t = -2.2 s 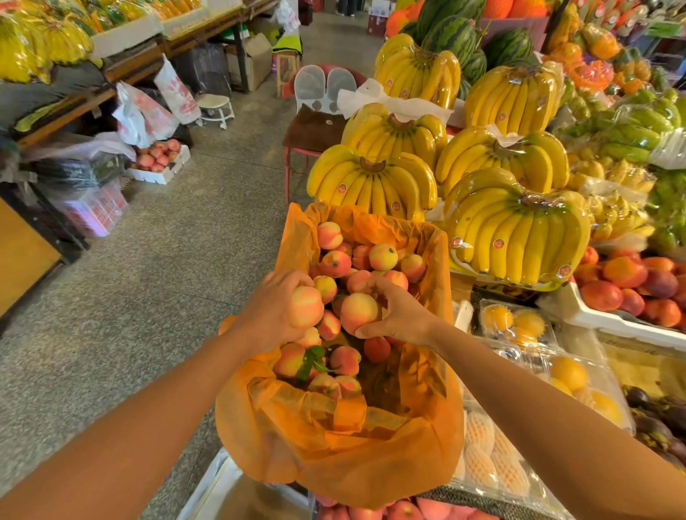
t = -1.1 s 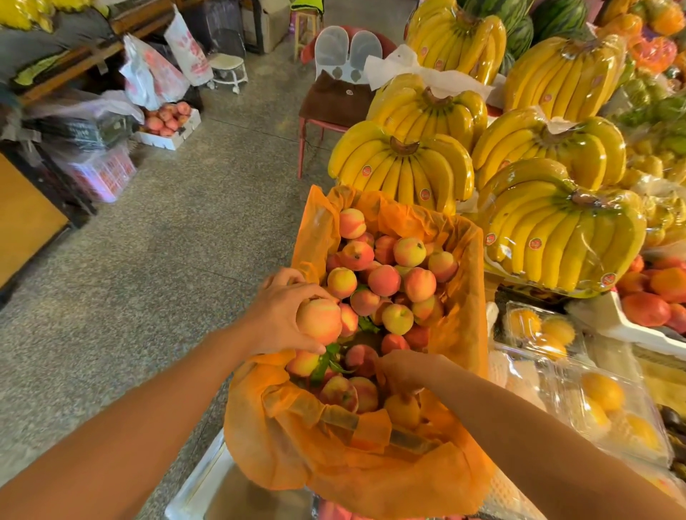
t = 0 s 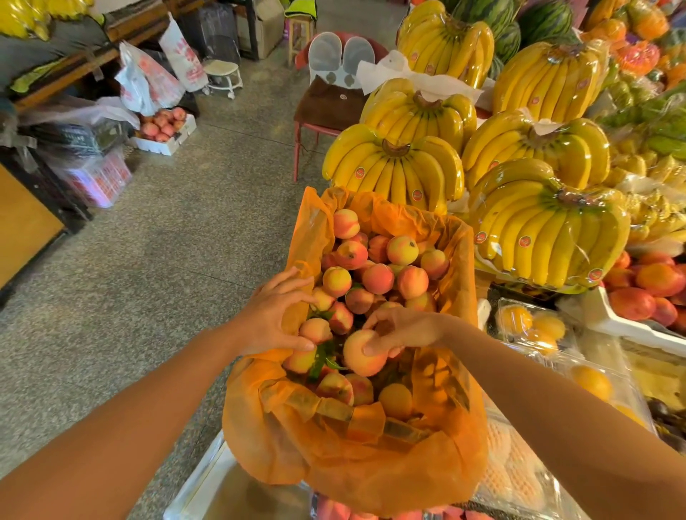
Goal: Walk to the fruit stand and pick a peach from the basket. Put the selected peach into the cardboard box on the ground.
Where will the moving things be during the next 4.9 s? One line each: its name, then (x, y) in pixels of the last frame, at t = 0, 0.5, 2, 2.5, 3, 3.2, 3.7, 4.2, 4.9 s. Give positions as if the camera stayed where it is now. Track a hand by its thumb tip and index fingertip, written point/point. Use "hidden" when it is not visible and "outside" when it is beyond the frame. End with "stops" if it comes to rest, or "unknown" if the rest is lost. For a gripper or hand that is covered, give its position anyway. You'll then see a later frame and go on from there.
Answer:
large orange peach: (364, 352) (388, 368) stops
yellow peach with a dark spot: (402, 250) (402, 250) (399, 249) (408, 245) (397, 248) (388, 262) (361, 322) (225, 494) outside
left hand: (316, 344)/(320, 302) (313, 345)/(317, 310) (352, 255)/(350, 233) (369, 254)/(358, 238) (404, 260)/(393, 239) (390, 255)/(384, 265) (319, 364)/(303, 345) (213, 472)/(235, 479) outside
right hand: (360, 348)/(359, 330) (385, 366)/(378, 347) (389, 260)/(410, 236) (396, 259)/(410, 229) (390, 267)/(405, 221) (383, 287)/(392, 242) (355, 338)/(360, 315) outside/(252, 451) outside/(230, 508)

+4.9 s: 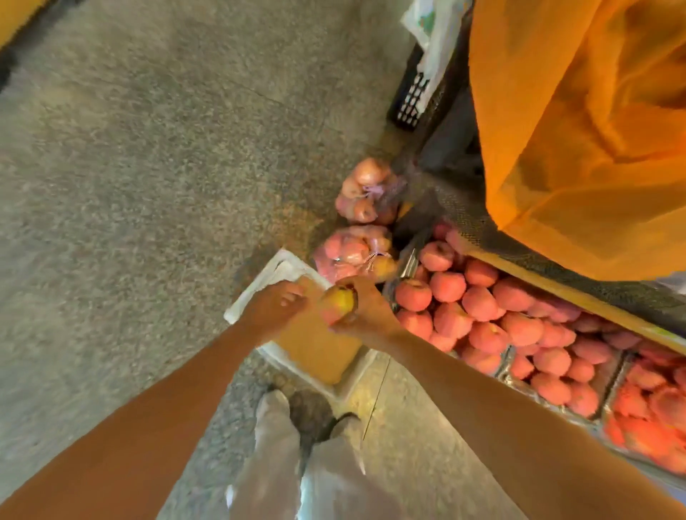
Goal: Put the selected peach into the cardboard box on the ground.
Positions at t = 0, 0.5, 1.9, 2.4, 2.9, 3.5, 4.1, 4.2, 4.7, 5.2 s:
yellow peach with a dark spot: (338, 303) (306, 310) (284, 310) stops
left hand: (308, 298)/(307, 294) (270, 319)/(260, 301) (264, 253)/(269, 249) outside outside outside outside outside outside outside
right hand: (332, 328)/(342, 287) (299, 322)/(307, 300) (287, 260)/(287, 257) outside outside outside outside outside outside outside

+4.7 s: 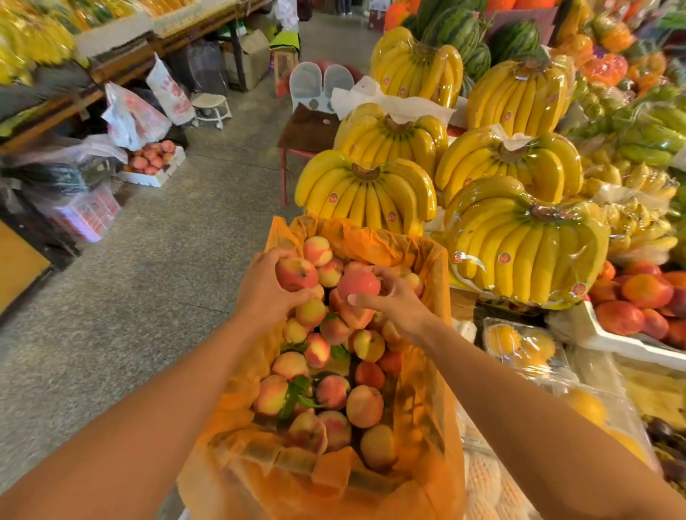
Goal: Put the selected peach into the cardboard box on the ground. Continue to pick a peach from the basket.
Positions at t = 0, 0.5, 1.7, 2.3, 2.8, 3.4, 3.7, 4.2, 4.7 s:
red blemished peach: (296, 274) (281, 305) (283, 359) (240, 441) outside outside outside outside outside
pink-red peach: (358, 285) (346, 330) (351, 444) stops
left hand: (316, 292)/(296, 255) (297, 327)/(279, 284) (295, 381)/(284, 324) (225, 438)/(225, 386) outside outside outside outside outside
right hand: (348, 301)/(358, 273) (331, 355)/(339, 307) (289, 390)/(285, 321) (236, 466)/(253, 398) outside outside outside outside outside

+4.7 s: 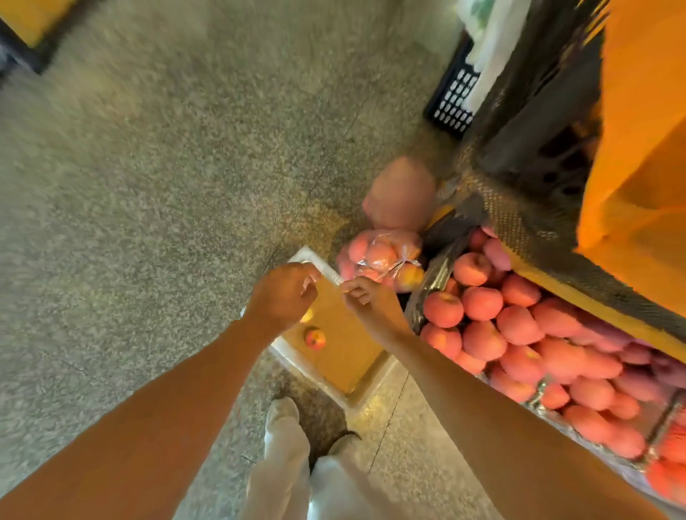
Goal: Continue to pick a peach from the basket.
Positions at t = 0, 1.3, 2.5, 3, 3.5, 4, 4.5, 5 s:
left hand: (313, 283)/(320, 277) outside outside outside outside outside outside outside
right hand: (346, 298)/(341, 293) outside outside outside outside outside outside outside

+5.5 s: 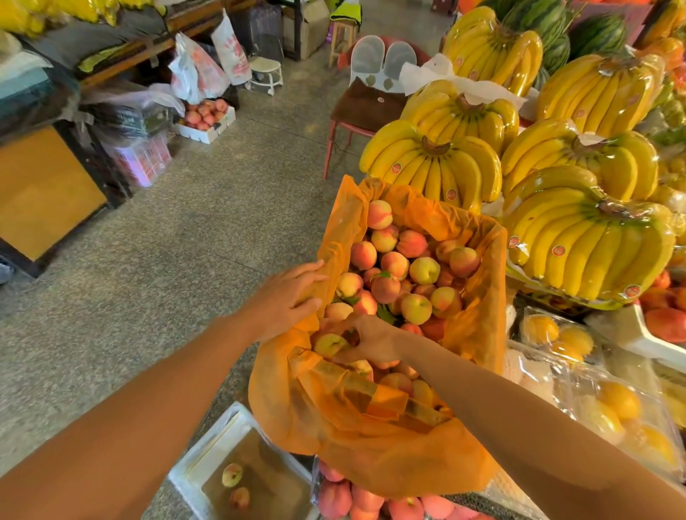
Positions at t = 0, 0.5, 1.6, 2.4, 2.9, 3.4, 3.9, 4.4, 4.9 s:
yellow-green peach: (424, 270) (424, 270) (424, 271) (430, 295) (434, 299) (443, 274) (440, 285) (430, 382) (431, 393)
pink peach with a leaf: (386, 287) (386, 287) (389, 260) (384, 280) (388, 288) (392, 262) (387, 266) (361, 280) (376, 290)
left hand: (323, 301)/(328, 276) (361, 268)/(362, 261) (405, 273)/(389, 243) (403, 307)/(385, 260) (402, 317)/(405, 265) (401, 258)/(400, 252) (392, 248)/(384, 254) (369, 280)/(367, 263) (381, 288)/(383, 275)
right hand: (334, 358)/(327, 332) (387, 298)/(387, 287) (413, 282)/(422, 257) (426, 310)/(433, 280) (436, 311)/(432, 281) (466, 274)/(440, 263) (454, 280)/(439, 275) (434, 387)/(417, 352) (426, 387)/(415, 369)

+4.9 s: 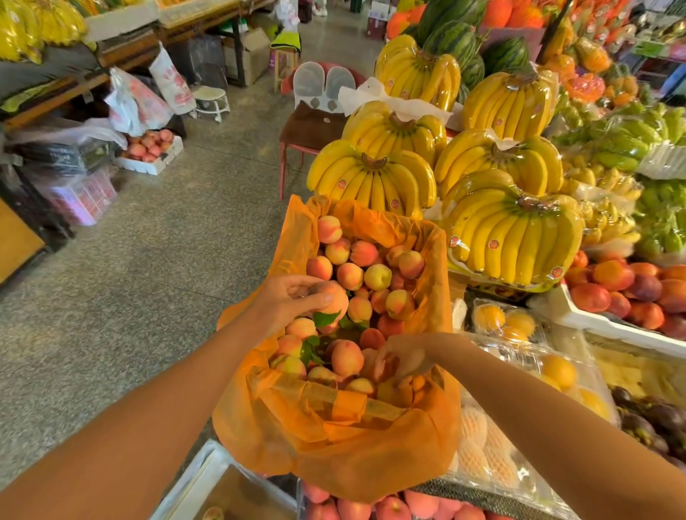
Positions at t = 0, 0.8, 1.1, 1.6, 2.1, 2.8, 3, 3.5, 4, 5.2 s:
pink peach with a leaf: (328, 300) (340, 343) (340, 369) (347, 375) stops
pink and yellow peach: (329, 228) (329, 228) (329, 228) (329, 228) (329, 224) (329, 234) (341, 235) (353, 230) (345, 253) (333, 280)
red and yellow-green peach: (411, 264) (411, 264) (411, 264) (411, 264) (411, 256) (405, 250) (405, 246) (393, 234) (393, 253) (390, 280)
left hand: (331, 298)/(331, 285) (316, 301)/(311, 296) (295, 320)/(297, 310) (301, 296)/(303, 289) (343, 250)/(344, 231) (332, 235)/(326, 219) (349, 245)/(340, 220) (360, 243)/(358, 213) (350, 254)/(351, 244) (335, 266)/(348, 266)
right hand: (387, 386)/(377, 371) (344, 348)/(330, 324) (347, 388)/(322, 363) (347, 364)/(331, 347) (402, 261)/(405, 241) (396, 258)/(407, 229) (391, 254)/(405, 226) (387, 248)/(391, 219) (392, 269)/(399, 233) (389, 297)/(395, 256)

